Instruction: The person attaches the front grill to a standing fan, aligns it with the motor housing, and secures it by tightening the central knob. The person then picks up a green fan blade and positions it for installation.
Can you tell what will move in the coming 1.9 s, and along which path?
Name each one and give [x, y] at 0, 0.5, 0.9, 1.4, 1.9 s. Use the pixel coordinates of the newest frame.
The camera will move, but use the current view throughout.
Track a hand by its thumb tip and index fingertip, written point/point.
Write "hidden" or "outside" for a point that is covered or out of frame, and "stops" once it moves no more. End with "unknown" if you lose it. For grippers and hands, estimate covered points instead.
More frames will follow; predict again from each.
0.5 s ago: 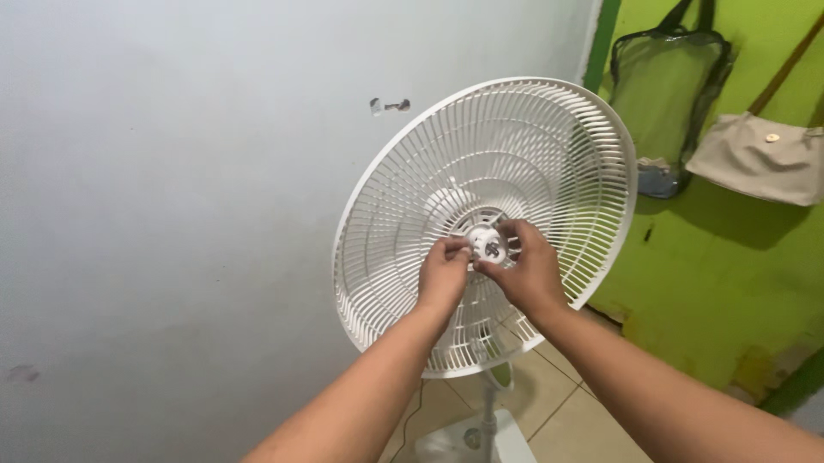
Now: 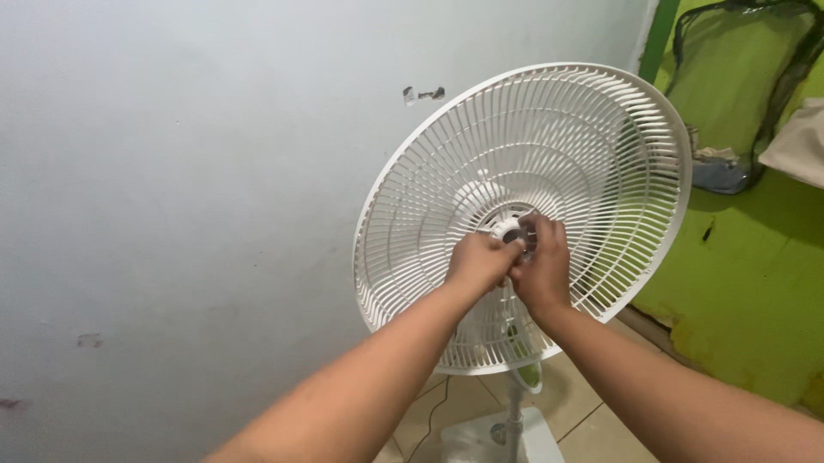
left hand: [518, 245]/[514, 266] [533, 251]/[514, 247] [530, 258]/[525, 252] stops
right hand: [512, 260]/[524, 223] [519, 249]/[533, 228] [522, 252]/[531, 241] [511, 256]/[518, 234] [511, 256]/[523, 232]

